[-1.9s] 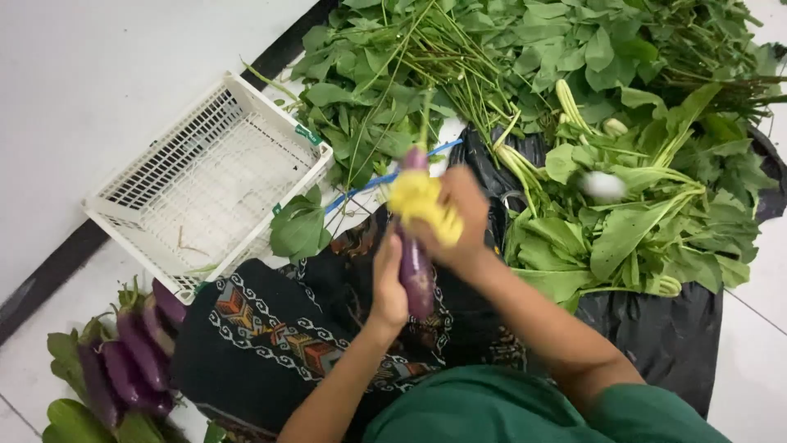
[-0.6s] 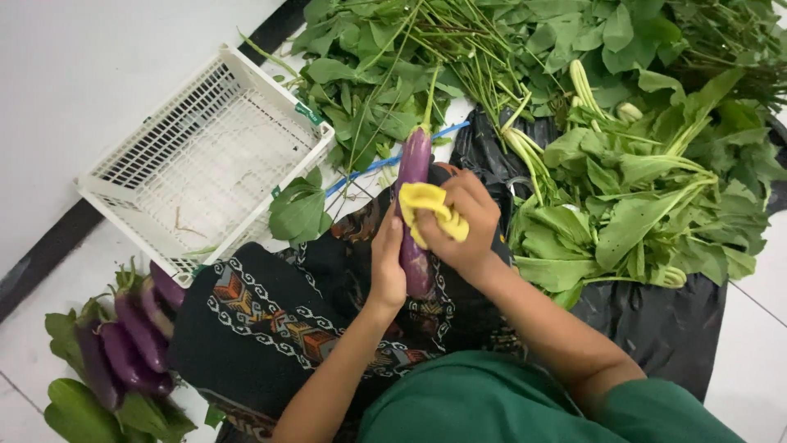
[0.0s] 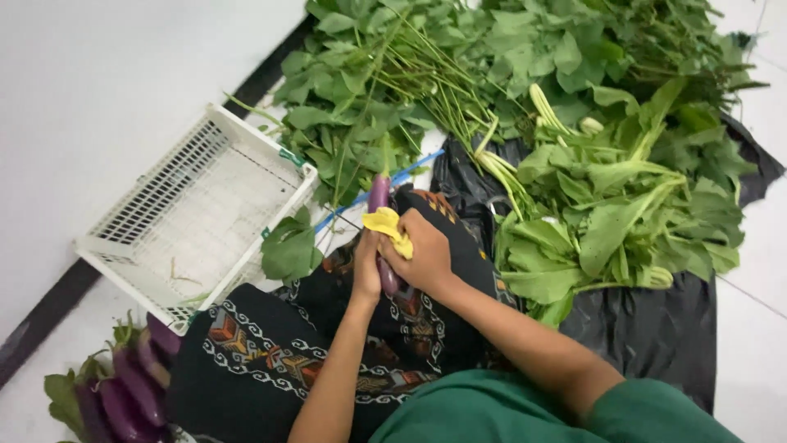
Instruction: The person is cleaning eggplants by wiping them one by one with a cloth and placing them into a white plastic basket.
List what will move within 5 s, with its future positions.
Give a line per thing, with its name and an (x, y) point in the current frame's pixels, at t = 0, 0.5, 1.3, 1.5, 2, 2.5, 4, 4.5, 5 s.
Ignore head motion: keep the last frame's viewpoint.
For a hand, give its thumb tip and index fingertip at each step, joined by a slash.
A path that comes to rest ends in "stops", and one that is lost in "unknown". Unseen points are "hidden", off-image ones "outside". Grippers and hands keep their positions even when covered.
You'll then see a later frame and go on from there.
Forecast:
long purple eggplant: (382, 236) (386, 226) (485, 180) (485, 182) (485, 181) (452, 173) outside outside (3, 336)
yellow cloth: (387, 229) (404, 232) (489, 196) (493, 191) (494, 193) (464, 192) (7, 359) (4, 372) (36, 321)
small white and green plastic container: hidden hidden hidden (541, 215) (534, 216) (531, 176) (40, 316) (80, 319) (104, 301)
left hand: (377, 232)/(380, 215) (412, 251)/(387, 215) (487, 193)/(486, 187) (492, 185)/(486, 182) (495, 188)/(486, 181) (464, 192)/(451, 176) outside outside (27, 318)/(13, 324)
right hand: (380, 238)/(402, 237) (419, 257)/(403, 231) (551, 203)/(544, 193) (555, 223)/(542, 215) (537, 224)/(539, 217) (522, 180)/(533, 169) (34, 333)/(31, 308) (84, 321)/(73, 313) (44, 286)/(65, 296)

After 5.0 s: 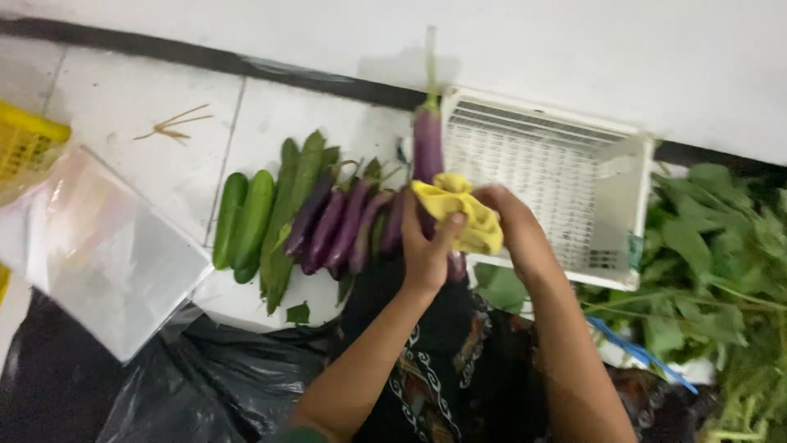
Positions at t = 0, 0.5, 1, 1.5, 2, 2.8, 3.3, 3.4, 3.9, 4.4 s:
long purple eggplant: (433, 191) (572, 309) (585, 331) (593, 340) (603, 341) (565, 308) (557, 296) (554, 294) (580, 322) (577, 329)
yellow cloth: (460, 213) (595, 290) (631, 296) (658, 300) (679, 294) (595, 313) (581, 306) (583, 309) (622, 294) (639, 290)
left hand: (469, 217)/(438, 181) (569, 300)/(573, 316) (593, 317)/(598, 307) (598, 320)/(590, 337) (598, 328)/(606, 323) (558, 288)/(562, 298) (567, 298)/(551, 267) (565, 296)/(546, 265) (583, 309)/(593, 310) (577, 311)/(585, 302)
right hand: (488, 189)/(469, 190) (614, 305)/(616, 293) (620, 307)/(640, 298) (646, 308)/(662, 304) (662, 299)/(680, 304) (578, 327)/(598, 327) (576, 319)/(587, 316) (587, 322)/(589, 320) (641, 307)/(639, 296) (637, 296)/(646, 284)

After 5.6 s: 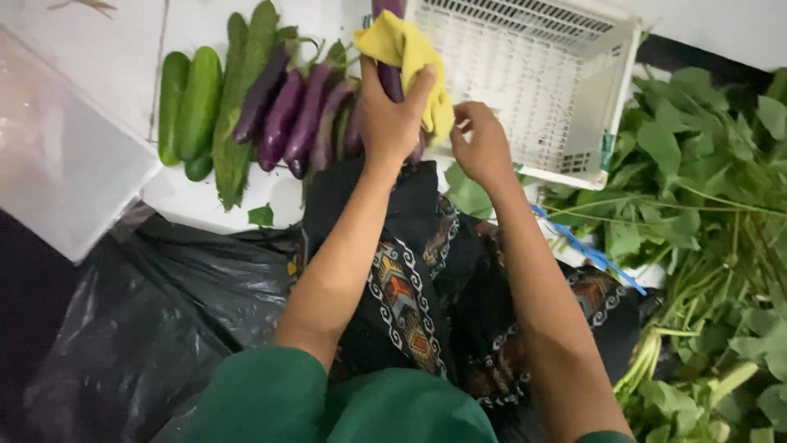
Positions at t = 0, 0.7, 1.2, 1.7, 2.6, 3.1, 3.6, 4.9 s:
long purple eggplant: (393, 80) (387, 77) (418, 82) (535, 92) (532, 91) (545, 101) (502, 57) (184, 206)
yellow cloth: (412, 65) (409, 86) (438, 93) (533, 133) (534, 120) (545, 133) (518, 93) (212, 216)
green bean pod: hidden (449, 100) (470, 104) (728, 93) (654, 91) (606, 103) (694, 56) (147, 127)
green bean pod: hidden hidden hidden (711, 93) (646, 95) (666, 79) (693, 56) (162, 110)
long green bean pod: (631, 61) (631, 61) (631, 61) (631, 61) (642, 71) (602, 93) (665, 30) (182, 86)
left hand: (429, 78)/(387, 45) (420, 61)/(369, 44) (436, 61)/(412, 48) (524, 96)/(538, 91) (524, 84)/(532, 88) (533, 100)/(543, 107) (514, 76)/(494, 49) (188, 208)/(183, 196)
right hand: (458, 134)/(454, 113) (460, 125)/(461, 104) (484, 127)/(486, 116) (719, 99)/(726, 93) (671, 91)/(666, 106) (632, 109)/(635, 123) (704, 49)/(696, 54) (159, 145)/(175, 128)

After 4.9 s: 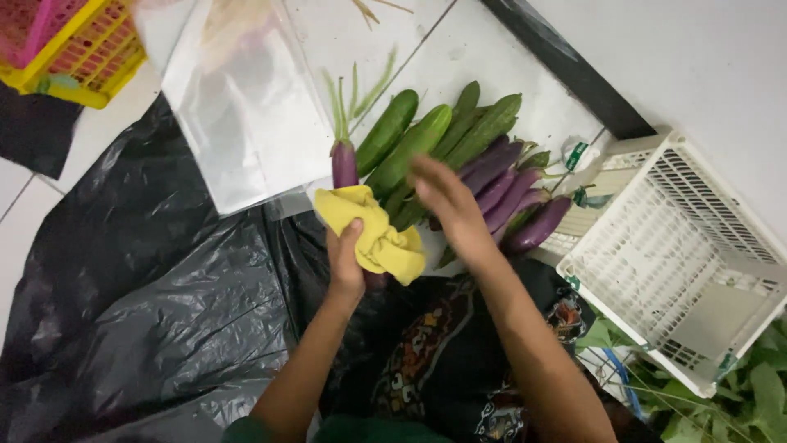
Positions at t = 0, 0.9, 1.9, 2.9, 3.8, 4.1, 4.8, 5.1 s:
long purple eggplant: (355, 212) (664, 380) (662, 388) (660, 442) (640, 367) (629, 389) (656, 381) (659, 439)
yellow cloth: (373, 234) (677, 404) outside outside outside (686, 428) outside outside
left hand: (363, 219)/(355, 199) (678, 363)/(683, 363) (653, 376)/(663, 392) (680, 430)/(672, 430) (644, 361)/(638, 353) (644, 373)/(644, 378) (673, 380)/(661, 369) (685, 425)/(665, 428)
right hand: (417, 182)/(414, 159) (652, 416)/(673, 423) outside outside (633, 441)/(649, 441) (668, 429)/(682, 433) outside outside

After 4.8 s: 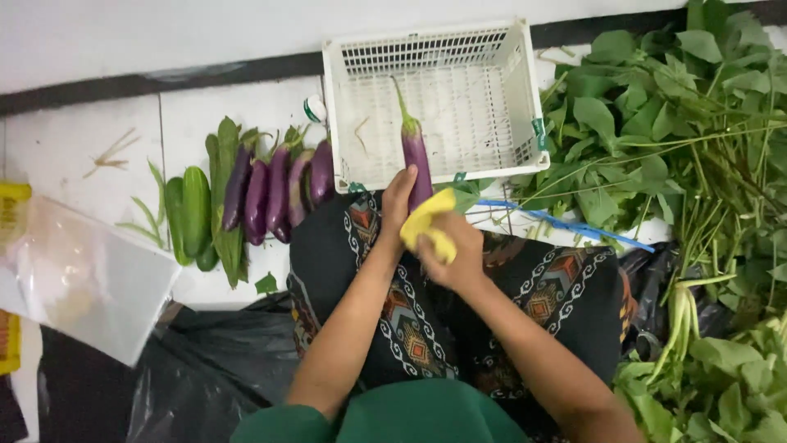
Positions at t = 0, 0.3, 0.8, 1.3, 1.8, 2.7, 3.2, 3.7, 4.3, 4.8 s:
long purple eggplant: (419, 182) (465, 214) (463, 219) (435, 192) (441, 202) (462, 225) (474, 238) (482, 229) (462, 237) (432, 197)
yellow cloth: (428, 223) (495, 164) (491, 174) (451, 209) (466, 229) (510, 200) (504, 195) (606, 170) (476, 185) (437, 223)
left hand: (415, 171)/(423, 171) (459, 189)/(466, 203) (457, 196)/(467, 210) (424, 177)/(433, 166) (433, 179)/(438, 162) (501, 235)/(502, 214) (485, 237)/(485, 218) (490, 223)/(487, 195) (465, 205)/(477, 214) (416, 180)/(435, 187)
right hand: (419, 235)/(429, 224) (496, 158)/(501, 153) (482, 168)/(490, 166) (439, 211)/(453, 201) (458, 233)/(464, 205) (545, 176)/(540, 175) (516, 183)/(509, 183) (632, 174)/(684, 172) (468, 201)/(481, 177) (420, 231)/(435, 223)

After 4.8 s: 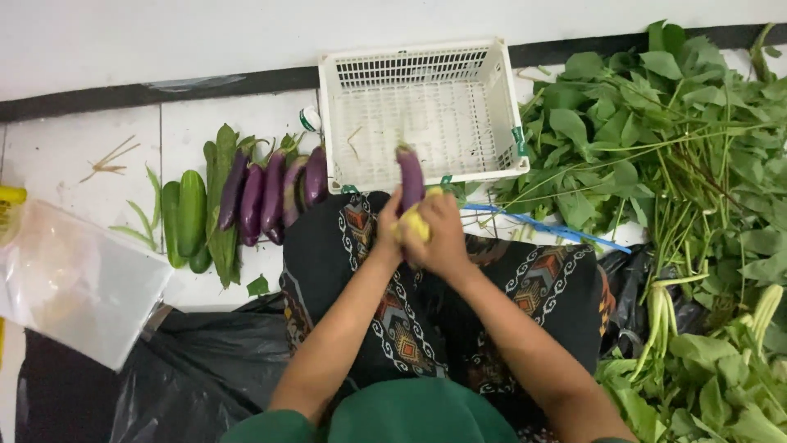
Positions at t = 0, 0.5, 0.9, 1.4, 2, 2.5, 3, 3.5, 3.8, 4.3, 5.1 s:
long purple eggplant: (412, 201) (408, 199) (394, 190) (366, 176) (386, 168) (392, 171) (408, 182) (417, 180) (422, 184) (425, 190) (436, 210)
yellow cloth: (416, 220) (397, 235) (379, 248) (395, 237) (417, 235) (422, 229) (409, 229) (418, 225) (424, 224) (414, 238) (452, 219)
left hand: (397, 185)/(414, 192) (394, 186)/(417, 198) (376, 171)/(404, 160) (349, 169)/(374, 160) (392, 177)/(377, 158) (393, 180)/(384, 163) (401, 183)/(406, 167) (400, 194)/(422, 198) (407, 191)/(438, 191) (430, 193)/(445, 187) (431, 202)/(430, 183)
right hand: (400, 227)/(414, 220) (394, 267)/(386, 263) (362, 295)/(369, 257) (393, 239)/(412, 222) (426, 205)/(416, 235) (415, 214)/(428, 217) (395, 246)/(420, 216) (407, 267)/(413, 233) (420, 219)/(425, 203) (404, 247)/(417, 221) (445, 197)/(451, 197)

